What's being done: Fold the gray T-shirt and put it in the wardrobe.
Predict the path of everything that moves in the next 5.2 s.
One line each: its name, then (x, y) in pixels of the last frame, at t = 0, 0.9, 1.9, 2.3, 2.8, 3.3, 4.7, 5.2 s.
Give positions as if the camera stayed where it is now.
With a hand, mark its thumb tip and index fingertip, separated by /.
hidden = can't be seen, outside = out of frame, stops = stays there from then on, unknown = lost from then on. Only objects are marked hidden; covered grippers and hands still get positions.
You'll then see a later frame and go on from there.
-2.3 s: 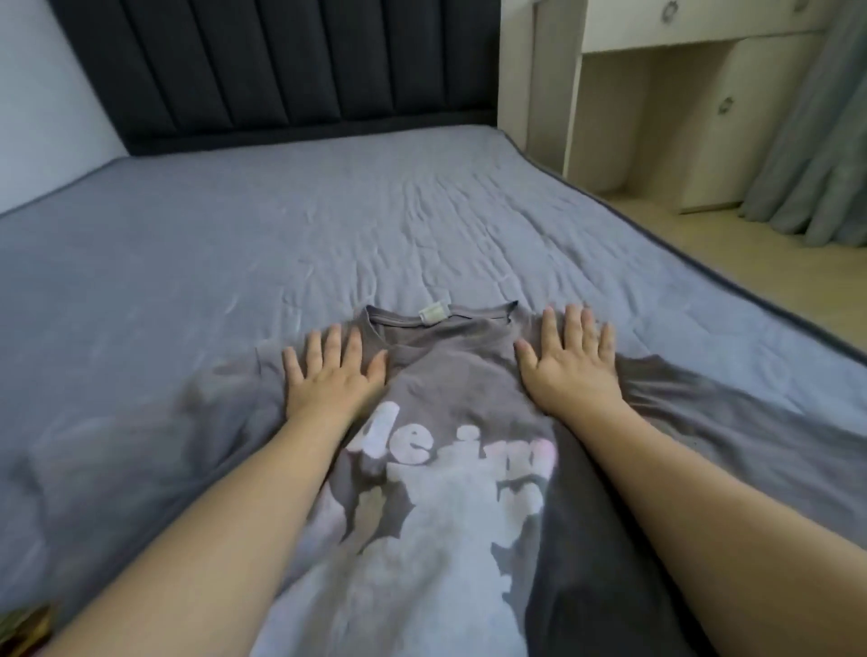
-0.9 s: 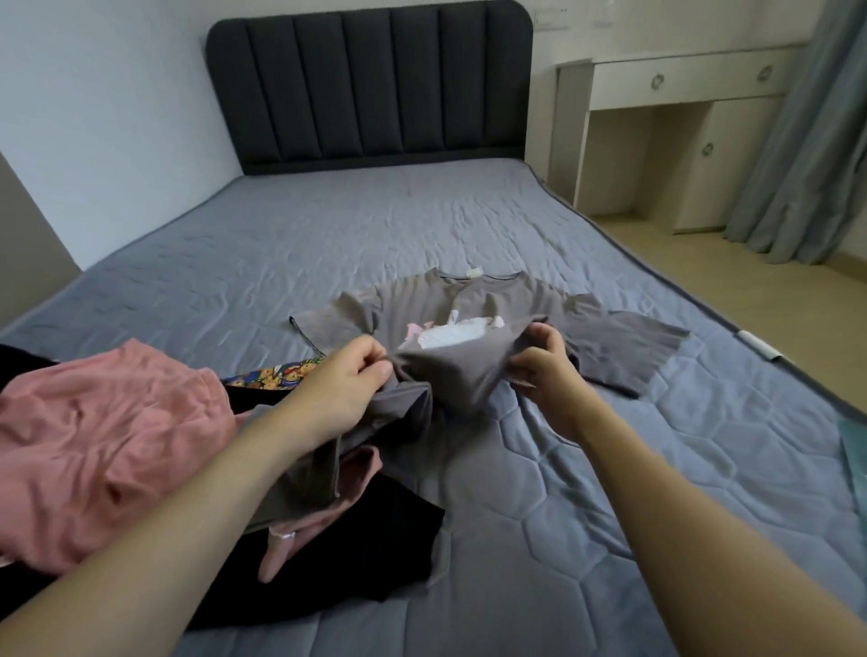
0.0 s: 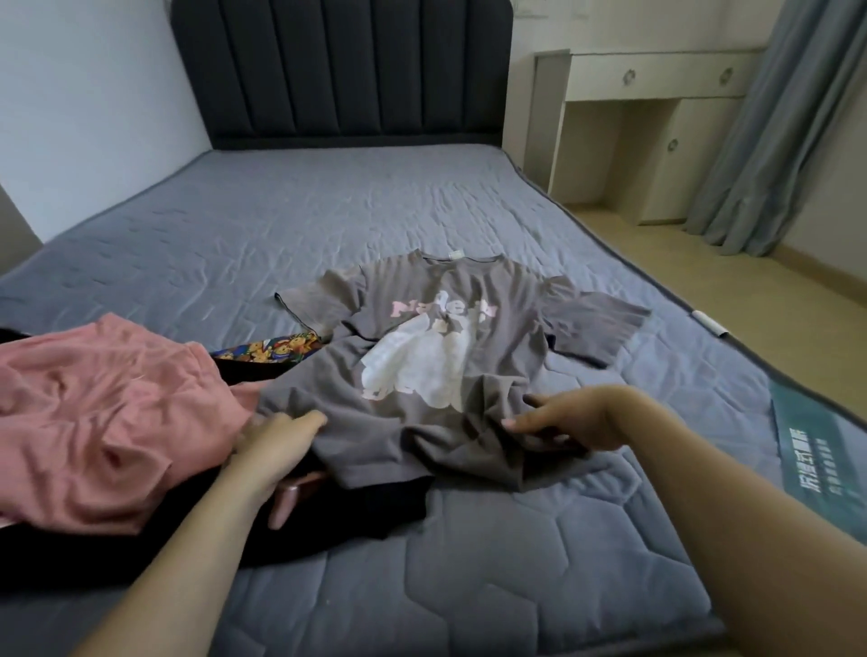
gray printed T-shirt: (433, 366) (446, 388) (454, 391) (455, 384) (447, 389) (473, 383) (460, 379) (464, 368)
left hand: (323, 410)/(297, 425) (257, 426)/(249, 429) (278, 292)/(266, 290) (389, 263)/(390, 264) (392, 316)/(378, 302) (606, 358)/(574, 335) (424, 272)/(423, 269) (409, 263)/(402, 248)
right hand: (501, 430)/(512, 403) (455, 410)/(470, 378) (394, 332)/(407, 306) (395, 332)/(408, 305) (441, 301)/(434, 317) (627, 309)/(631, 314) (497, 282)/(506, 270) (500, 264)/(506, 249)

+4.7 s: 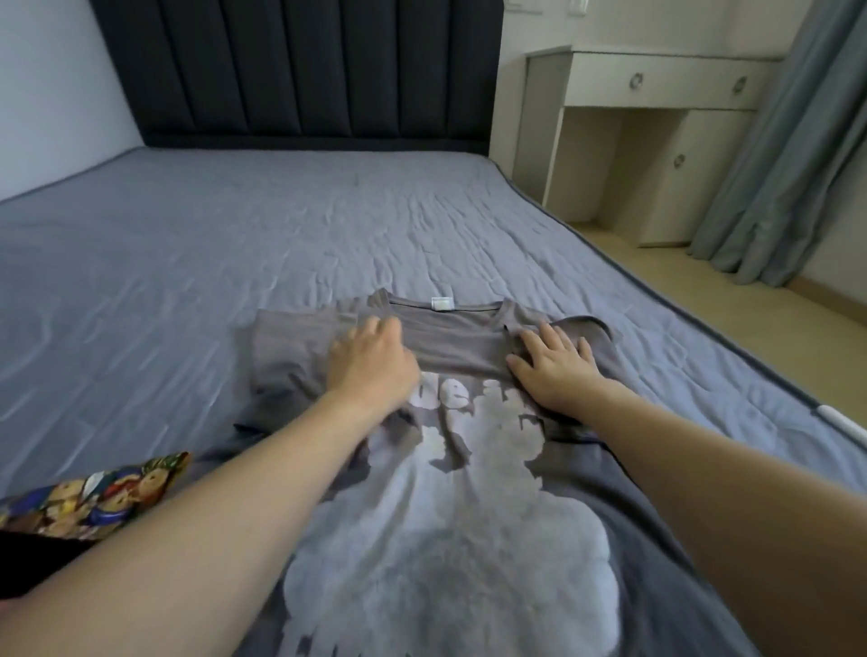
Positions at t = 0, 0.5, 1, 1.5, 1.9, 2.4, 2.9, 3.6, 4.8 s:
gray printed T-shirt: (454, 522) (455, 474) (437, 465) (449, 488) (463, 454) (456, 473) (464, 582) outside (468, 384)
left hand: (395, 341)/(393, 332) (374, 312)/(365, 288) (355, 325)/(365, 322) (361, 332)/(365, 320) (348, 277)/(337, 270) (374, 339)/(357, 318) (378, 512)/(353, 462) outside (291, 280)/(289, 274)
right hand: (509, 351)/(520, 328) (508, 315)/(513, 291) (495, 339)/(508, 336) (540, 317)/(539, 337) (571, 291)/(572, 281) (511, 357)/(523, 331) (560, 569)/(565, 476) outside (650, 282)/(658, 288)

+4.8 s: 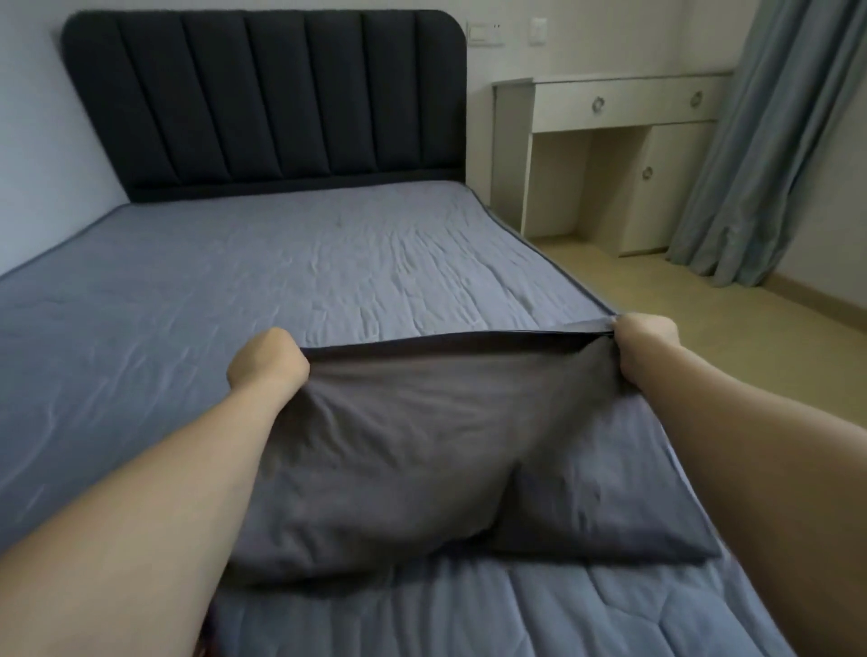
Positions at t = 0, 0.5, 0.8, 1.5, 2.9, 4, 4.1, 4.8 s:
gray printed T-shirt: (454, 447) (460, 444) (456, 447) (457, 445) (457, 441) (469, 263) (472, 159) (380, 100)
left hand: (280, 361)/(278, 352) (305, 336)/(297, 345) (331, 357)/(308, 341) (434, 552)/(440, 490) (286, 440)/(276, 474) (343, 149)/(379, 177) outside unknown
right hand: (615, 333)/(624, 335) (615, 335)/(615, 347) (575, 347)/(589, 328) (517, 521)/(507, 462) (356, 407)/(376, 374) outside outside outside

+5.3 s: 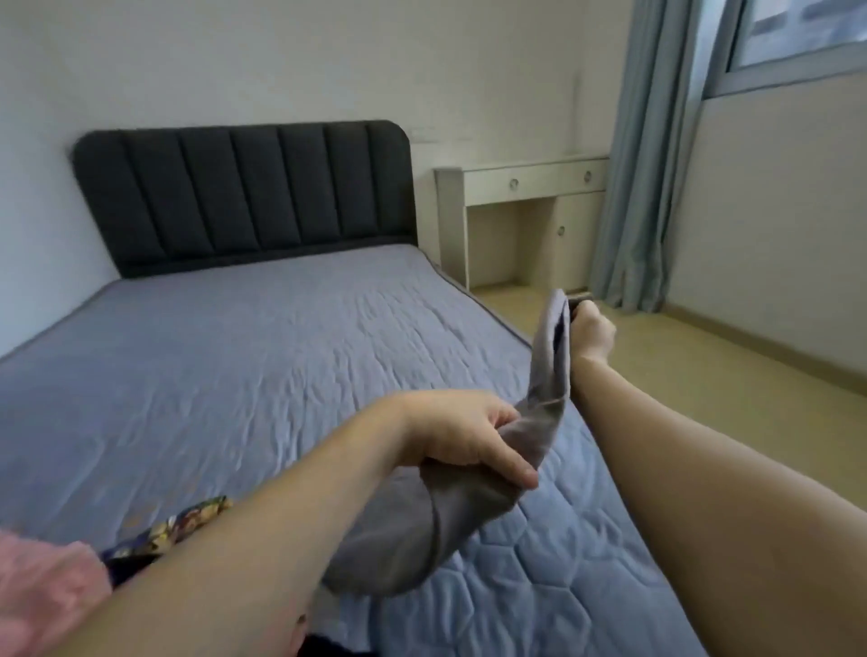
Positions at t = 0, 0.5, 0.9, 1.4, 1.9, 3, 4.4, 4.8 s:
gray printed T-shirt: (467, 481) (436, 513) (397, 517) (406, 515) (404, 509) (395, 504) (355, 413) outside
left hand: (521, 484)/(513, 470) (403, 507)/(383, 512) (317, 484)/(305, 485) (311, 477)/(303, 492) (306, 445)/(295, 473) (299, 473)/(296, 499) (303, 401)/(289, 423) outside
right hand: (578, 311)/(560, 312) (493, 395)/(490, 398) (399, 393)/(404, 395) (393, 412)/(393, 407) (393, 392)/(416, 401) (408, 408)/(433, 417) (372, 306)/(382, 318) outside

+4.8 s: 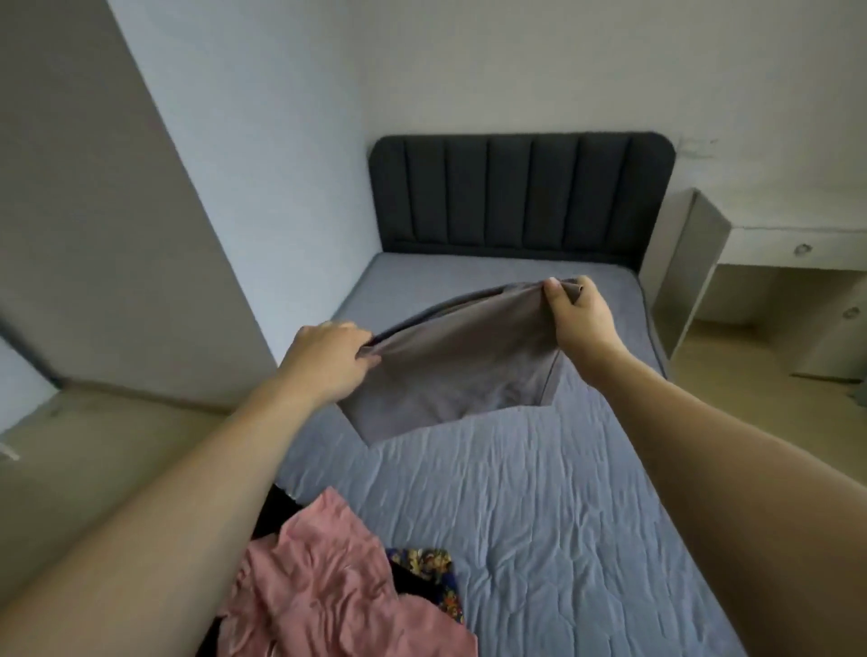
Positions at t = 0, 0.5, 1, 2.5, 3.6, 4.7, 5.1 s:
gray printed T-shirt: (461, 363) hidden hidden outside outside outside outside
left hand: (379, 348)/(365, 352) outside outside outside outside outside outside
right hand: (550, 274)/(550, 287) outside outside outside outside outside outside

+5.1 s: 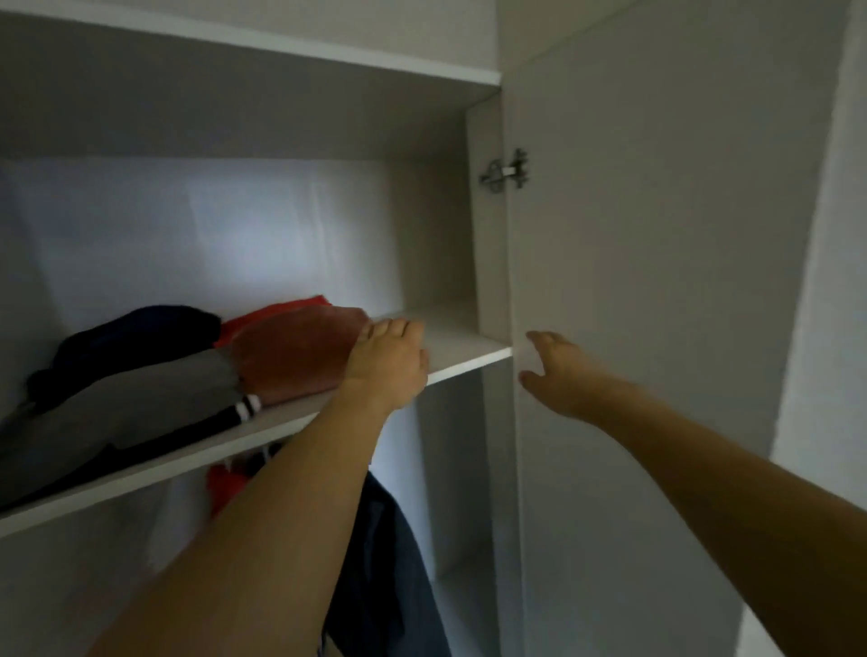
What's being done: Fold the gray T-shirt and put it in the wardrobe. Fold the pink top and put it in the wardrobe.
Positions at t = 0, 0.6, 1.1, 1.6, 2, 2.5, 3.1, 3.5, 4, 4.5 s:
left hand: (424, 351)/(414, 332) outside unknown

